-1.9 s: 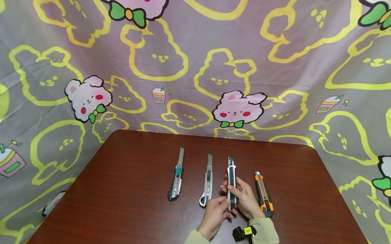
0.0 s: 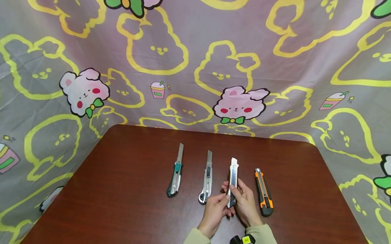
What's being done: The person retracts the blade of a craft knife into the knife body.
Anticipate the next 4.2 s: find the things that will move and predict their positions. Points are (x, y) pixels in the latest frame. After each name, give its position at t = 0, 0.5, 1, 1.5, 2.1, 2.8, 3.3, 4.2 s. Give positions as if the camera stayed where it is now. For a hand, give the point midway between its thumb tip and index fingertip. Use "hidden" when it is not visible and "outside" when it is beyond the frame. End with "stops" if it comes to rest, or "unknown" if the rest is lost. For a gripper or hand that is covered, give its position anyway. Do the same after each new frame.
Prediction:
right hand: (229, 183) (229, 182) (229, 183) (229, 183) (229, 183) (236, 179) (236, 180) (241, 178)

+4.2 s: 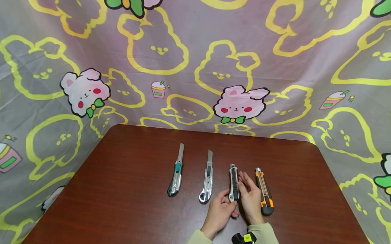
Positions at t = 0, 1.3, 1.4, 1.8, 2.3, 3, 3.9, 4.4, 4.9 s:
silver craft knife with black slider: (208, 181) (208, 181) (208, 181) (209, 181) (208, 181) (210, 183) (210, 184) (209, 191) (210, 192)
left hand: (234, 197) (235, 197) (235, 197) (213, 187) (208, 192) (211, 190) (217, 196) stops
right hand: (242, 177) (241, 177) (240, 178) (241, 178) (246, 179) (258, 180) (211, 176) (207, 179) (208, 179)

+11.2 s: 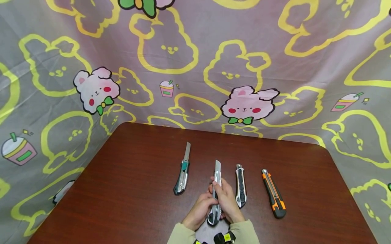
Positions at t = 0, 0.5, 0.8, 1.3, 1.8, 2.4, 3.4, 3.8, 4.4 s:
left hand: (222, 202) (222, 202) (223, 202) (221, 199) (222, 196) (223, 196) (223, 196) (222, 194) (221, 193)

